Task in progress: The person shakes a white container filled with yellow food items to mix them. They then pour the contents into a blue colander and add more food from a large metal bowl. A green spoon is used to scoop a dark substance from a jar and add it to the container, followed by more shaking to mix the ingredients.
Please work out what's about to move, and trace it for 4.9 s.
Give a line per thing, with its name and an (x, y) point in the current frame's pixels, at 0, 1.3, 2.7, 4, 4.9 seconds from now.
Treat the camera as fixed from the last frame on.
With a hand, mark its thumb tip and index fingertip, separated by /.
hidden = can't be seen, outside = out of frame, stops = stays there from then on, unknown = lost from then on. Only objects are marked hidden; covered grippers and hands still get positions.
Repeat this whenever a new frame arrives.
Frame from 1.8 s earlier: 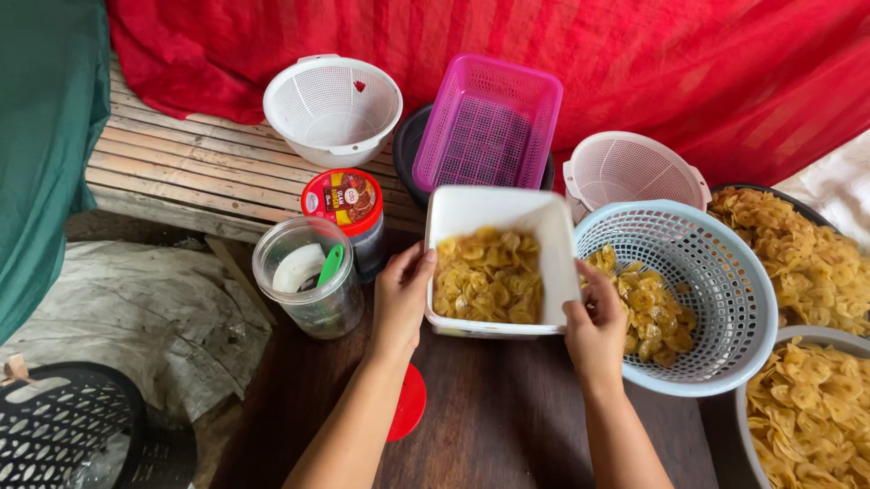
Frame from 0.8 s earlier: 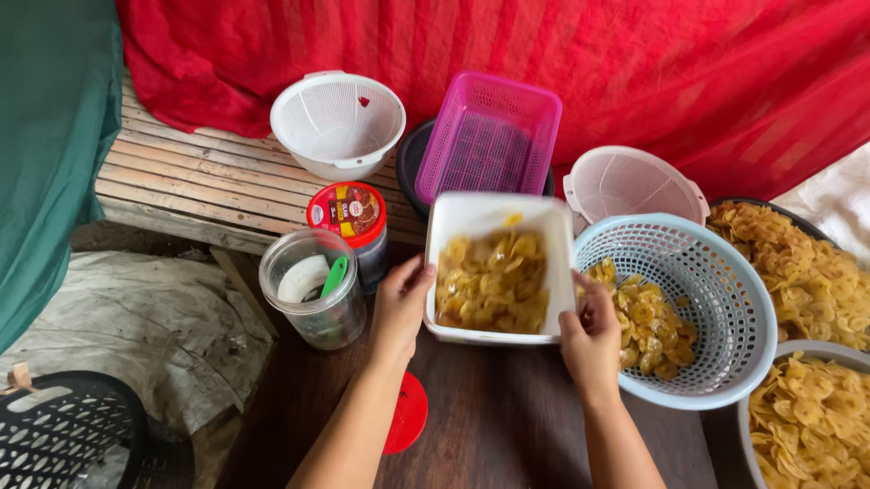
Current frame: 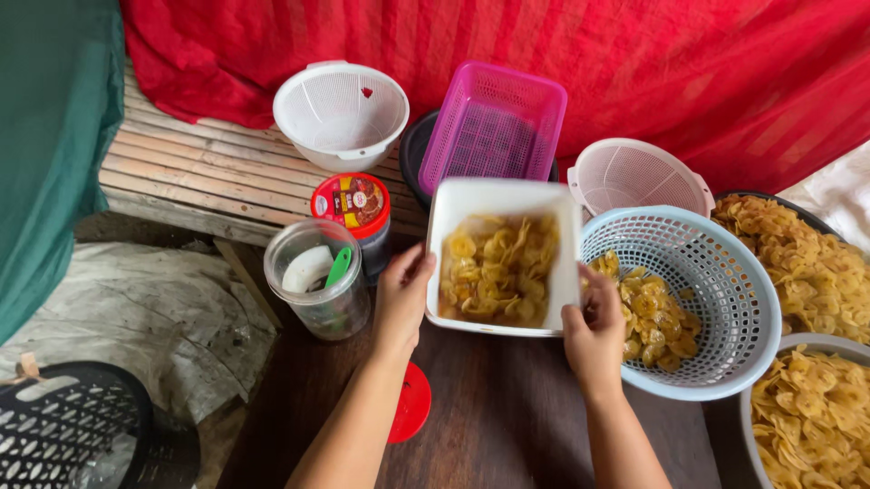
left hand: (434, 259)/(435, 246) (425, 256)/(428, 245) (429, 253)/(431, 245) (419, 252)/(416, 238) (430, 258)/(431, 245)

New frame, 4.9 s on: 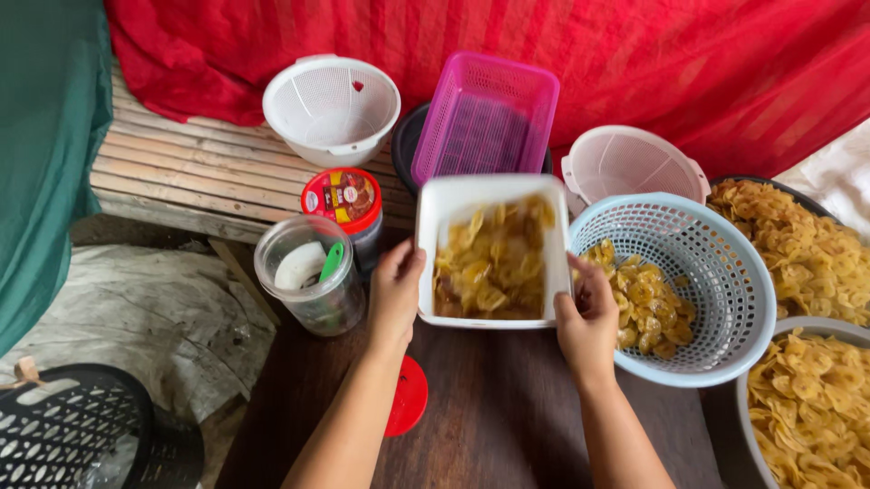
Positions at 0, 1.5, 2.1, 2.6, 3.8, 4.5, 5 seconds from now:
right hand: (560, 298)/(568, 259) (565, 289)/(580, 253) (571, 297)/(587, 261) (572, 288)/(589, 252) (567, 295)/(580, 257) (567, 294)/(577, 260) (557, 299)/(563, 264)

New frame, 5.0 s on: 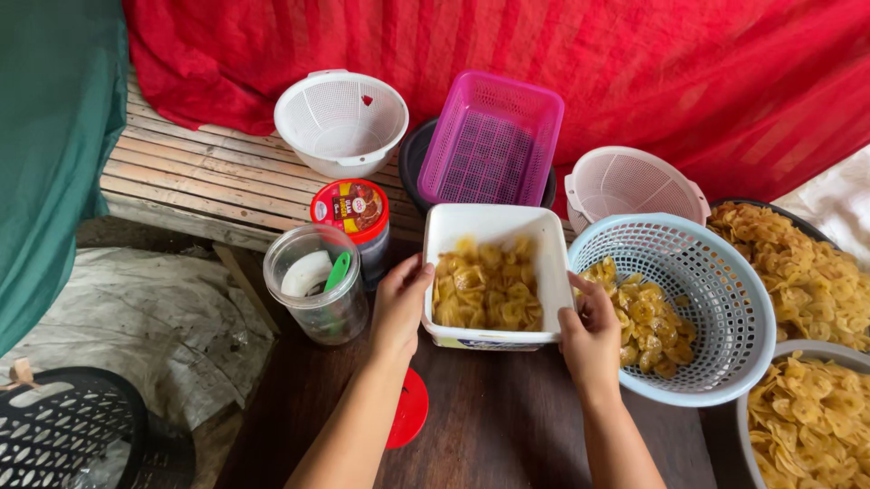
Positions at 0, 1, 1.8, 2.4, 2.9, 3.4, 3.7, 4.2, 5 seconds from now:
white square container of banana chips: (496, 276) (507, 255) (507, 253) (499, 267) (498, 266) (503, 259) (500, 270) (499, 263) (501, 257)
right hand: (560, 314)/(565, 279) (574, 310)/(591, 273) (574, 307)/(590, 272) (564, 314)/(570, 276) (563, 315)/(572, 275) (575, 313)/(586, 271) (569, 312)/(573, 275) (567, 315)/(576, 275) (571, 315)/(584, 277)

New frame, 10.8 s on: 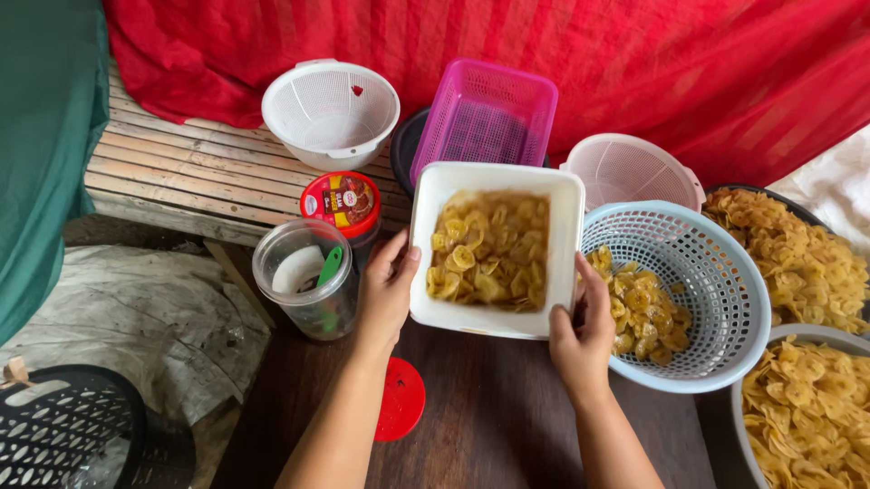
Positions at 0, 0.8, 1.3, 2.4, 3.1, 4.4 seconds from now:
left hand: (418, 256)/(415, 235) (422, 259)/(420, 244) (426, 257)/(429, 245) (422, 256)/(425, 248) (425, 258)/(427, 240) (423, 256)/(423, 239)

